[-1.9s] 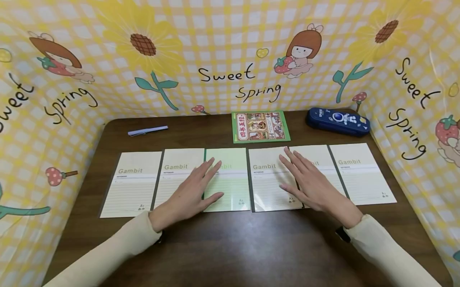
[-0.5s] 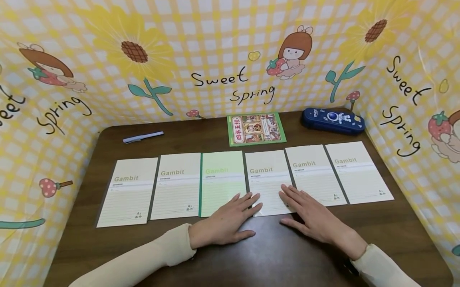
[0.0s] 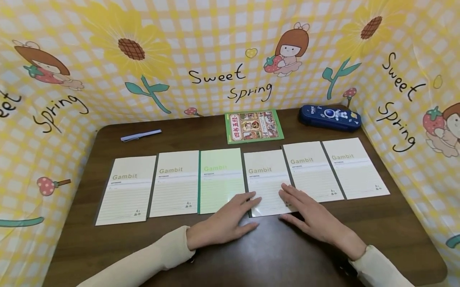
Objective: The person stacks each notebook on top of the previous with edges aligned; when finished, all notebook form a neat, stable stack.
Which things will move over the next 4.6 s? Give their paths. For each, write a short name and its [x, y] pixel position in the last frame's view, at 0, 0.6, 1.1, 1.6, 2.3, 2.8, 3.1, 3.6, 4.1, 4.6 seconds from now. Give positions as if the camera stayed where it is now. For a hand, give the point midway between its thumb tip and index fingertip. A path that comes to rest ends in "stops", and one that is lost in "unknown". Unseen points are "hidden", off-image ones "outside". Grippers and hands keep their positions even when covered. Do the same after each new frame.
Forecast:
cream Gambit notebook: [268, 183] [269, 182] [269, 182] [270, 183] [268, 184] [255, 180] [242, 178] [229, 178] [224, 179] [221, 179]
left hand: [251, 210] [239, 206] [238, 203] [238, 203] [240, 203] [228, 200] [215, 199] [200, 198] [194, 198] [194, 198]
right hand: [273, 202] [293, 200] [288, 202] [288, 201] [285, 204] [273, 200] [260, 198] [245, 198] [239, 200] [238, 200]

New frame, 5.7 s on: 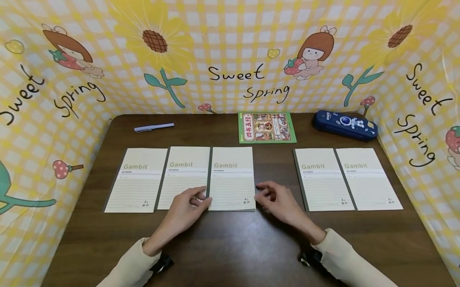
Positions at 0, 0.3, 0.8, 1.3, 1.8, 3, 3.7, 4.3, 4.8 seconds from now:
cream Gambit notebook: [185, 176] [185, 176] [185, 176] [185, 177] [183, 185] [183, 189] stops
left hand: [202, 192] [197, 192] [181, 194] [179, 203] [178, 211] [154, 205] [150, 207] [151, 211] [149, 211]
right hand: [247, 191] [239, 184] [200, 204] [189, 215] [189, 225] [202, 220] [200, 219] stops

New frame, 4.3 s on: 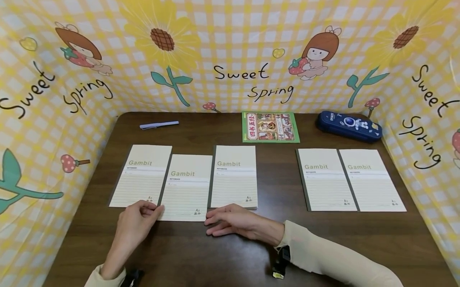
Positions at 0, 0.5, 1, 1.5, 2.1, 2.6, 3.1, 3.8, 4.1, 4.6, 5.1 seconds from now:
cream Gambit notebook: [186, 187] [185, 186] [183, 187] [182, 186] [179, 182] [184, 168] [213, 162] [234, 172] [236, 174] stops
left hand: [154, 207] [153, 207] [148, 205] [146, 205] [143, 198] [146, 188] [177, 181] [201, 190] [204, 194] stops
right hand: [200, 216] [200, 217] [196, 218] [194, 216] [194, 209] [201, 199] [228, 192] [246, 198] [249, 199] [250, 194] [248, 194]

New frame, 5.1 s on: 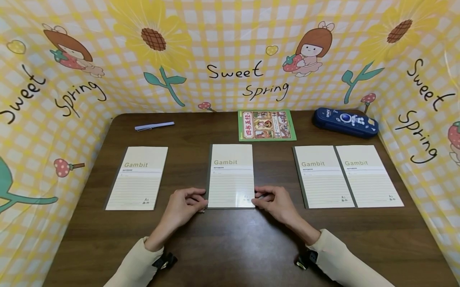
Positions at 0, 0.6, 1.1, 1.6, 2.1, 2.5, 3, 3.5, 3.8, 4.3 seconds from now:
cream Gambit notebook: [231, 175] [224, 169] stops
cream Gambit notebook: [137, 177] [137, 177] [137, 177] [139, 176] [140, 176] [147, 172] [154, 168] [155, 169] [156, 172] [156, 173]
left hand: [200, 196] [189, 193] [146, 188] [127, 192] [135, 193] [147, 191] [148, 185] [130, 177] [125, 180] [127, 185]
right hand: [245, 194] [235, 187] [185, 210] [154, 205] [150, 203] [161, 193] [167, 184] [169, 168] stops

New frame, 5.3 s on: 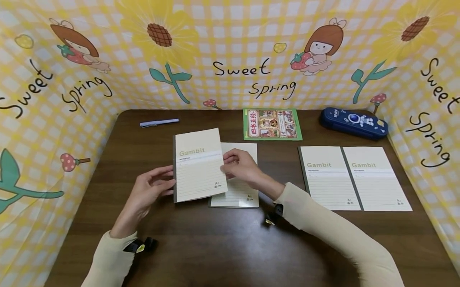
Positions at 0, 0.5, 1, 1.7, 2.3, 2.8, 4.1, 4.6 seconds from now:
cream Gambit notebook: [199, 165] [223, 168] [235, 170] stops
left hand: [168, 173] [193, 173] [205, 175] [207, 175] [207, 176] [207, 172] [293, 203] [307, 212]
right hand: [214, 164] [238, 169] [250, 172] [251, 177] [249, 178] [254, 179] [343, 200] [337, 207]

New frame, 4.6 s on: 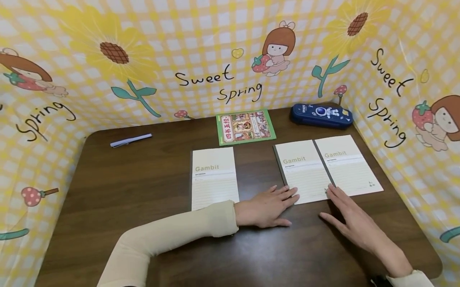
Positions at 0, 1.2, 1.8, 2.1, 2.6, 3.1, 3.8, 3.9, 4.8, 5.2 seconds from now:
cream Gambit notebook: [302, 171] [291, 181] [291, 182] [292, 182] [294, 188] [293, 186] [277, 174] [272, 173] [224, 172] [216, 177]
left hand: [287, 209] [274, 212] [266, 193] [262, 194] [264, 201] [262, 197] [245, 188] [240, 187] [193, 190] [185, 192]
right hand: [314, 200] [302, 209] [310, 193] [311, 194] [310, 198] [308, 195] [293, 183] [288, 181] [240, 183] [231, 187]

